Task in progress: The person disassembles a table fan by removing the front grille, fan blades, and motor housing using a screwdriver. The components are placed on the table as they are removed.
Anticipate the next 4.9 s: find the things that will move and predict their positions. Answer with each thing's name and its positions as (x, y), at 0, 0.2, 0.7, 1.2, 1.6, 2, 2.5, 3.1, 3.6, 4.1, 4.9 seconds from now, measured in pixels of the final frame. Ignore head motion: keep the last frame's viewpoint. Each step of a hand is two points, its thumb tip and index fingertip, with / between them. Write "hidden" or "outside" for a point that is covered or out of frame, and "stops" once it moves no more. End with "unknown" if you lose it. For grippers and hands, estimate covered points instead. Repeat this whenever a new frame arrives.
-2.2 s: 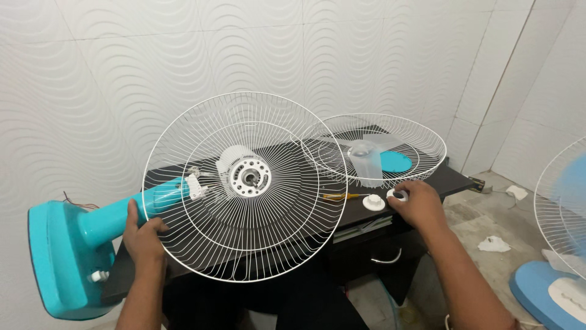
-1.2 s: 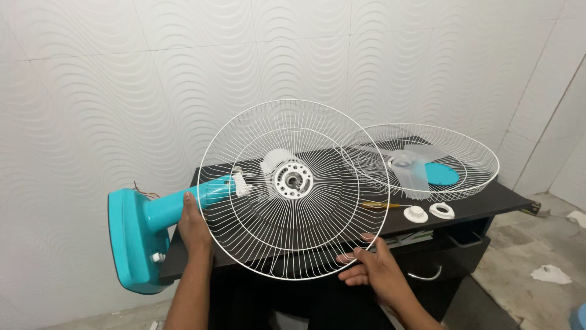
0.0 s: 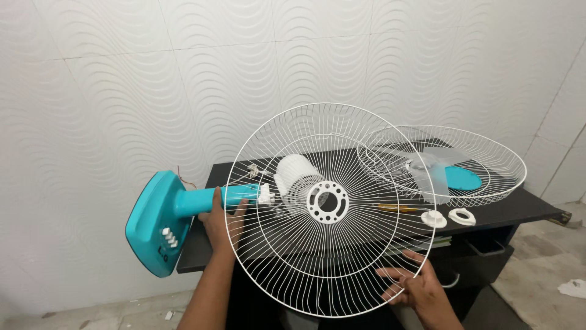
white wire rear fan grille: (328, 204) (334, 202) (429, 144) (440, 158) (428, 158) stops
teal fan base and stand: (179, 207) (181, 206) (194, 190) (195, 184) (191, 185) (190, 188) (188, 189) (184, 195) (183, 174) (293, 151) (314, 158)
white fan motor housing: (298, 180) (298, 180) (302, 181) (302, 181) (302, 181) (302, 181) (302, 181) (298, 179) (317, 202) (362, 240) (370, 304)
yellow-handled screwdriver: (397, 208) (397, 208) (397, 208) (397, 208) (397, 208) (386, 207) (367, 190) (305, 204) (327, 222) (390, 227) (388, 290)
left hand: (245, 202)/(215, 191) (250, 203)/(220, 188) (258, 212)/(233, 199) (266, 203)/(252, 171) (267, 204)/(254, 174) (269, 205)/(256, 179) (268, 204)/(258, 183) (249, 205)/(255, 186) (262, 193)/(269, 177) (317, 210)/(325, 204) (349, 280)/(349, 279)
right hand: (404, 271)/(406, 256) (413, 267)/(410, 255) (493, 203)/(478, 205) (488, 181)/(488, 193) (467, 192)/(479, 197) (393, 210)/(390, 202) (371, 198)/(371, 188) (306, 209)/(299, 196) (310, 223)/(320, 216) (365, 216)/(378, 223) (367, 279)/(384, 294)

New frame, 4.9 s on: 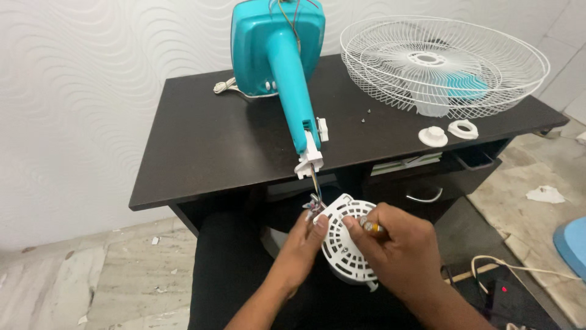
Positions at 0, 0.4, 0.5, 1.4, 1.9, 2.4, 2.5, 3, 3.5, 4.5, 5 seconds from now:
teal fan base and stand: (285, 62) (285, 62) (285, 62) (255, 17) (265, 21) stops
white fan motor housing: (352, 243) (357, 243) (353, 243) (277, 124) (282, 122) (282, 121) (282, 121) (280, 124) (285, 124) stops
yellow-handled screwdriver: (372, 227) (382, 249) (387, 260) (297, 167) (297, 172) (297, 168) (297, 167) (299, 168) (336, 165) (322, 167) (321, 154)
left hand: (328, 219)/(329, 214) (337, 221)/(348, 203) (330, 221)/(341, 192) (277, 120)/(252, 94) (281, 132)/(266, 87) (272, 132)/(263, 86) (272, 133)/(262, 88) (268, 136)/(258, 90) (270, 132)/(257, 92) (273, 132)/(253, 93) (276, 137)/(255, 95)
right hand: (349, 221)/(368, 235) (356, 234)/(363, 241) (355, 235)/(363, 239) (276, 159)/(289, 153) (278, 161)/(288, 156) (277, 165)/(283, 155) (277, 165)/(282, 157) (289, 180)/(279, 156) (329, 160)/(324, 147) (312, 168)/(314, 153) (326, 151)/(316, 162)

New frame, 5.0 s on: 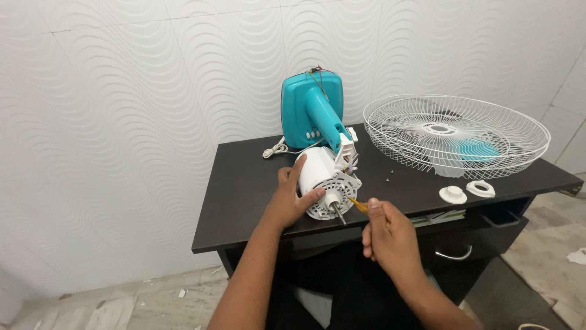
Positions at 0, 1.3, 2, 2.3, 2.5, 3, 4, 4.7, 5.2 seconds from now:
yellow-handled screwdriver: (362, 207) (358, 196) (355, 197) (356, 198) (350, 200) (364, 206) (361, 208) (364, 205) (367, 207)
right hand: (367, 204)/(358, 213) (360, 201)/(362, 198) (355, 199)/(359, 197) (362, 210)/(355, 195) (360, 216)/(354, 213) (369, 213)/(366, 200) (372, 207)/(356, 213) (373, 202)/(360, 208) (377, 203)/(359, 208)

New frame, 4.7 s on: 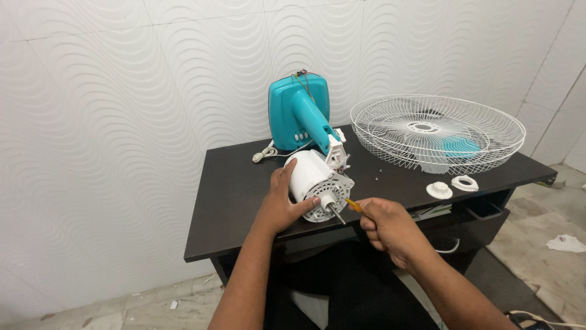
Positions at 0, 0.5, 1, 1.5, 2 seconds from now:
right hand: (364, 203)/(351, 209) (367, 203)/(350, 209) (366, 202)/(352, 208) (367, 203)/(352, 209) (350, 207)/(351, 199)

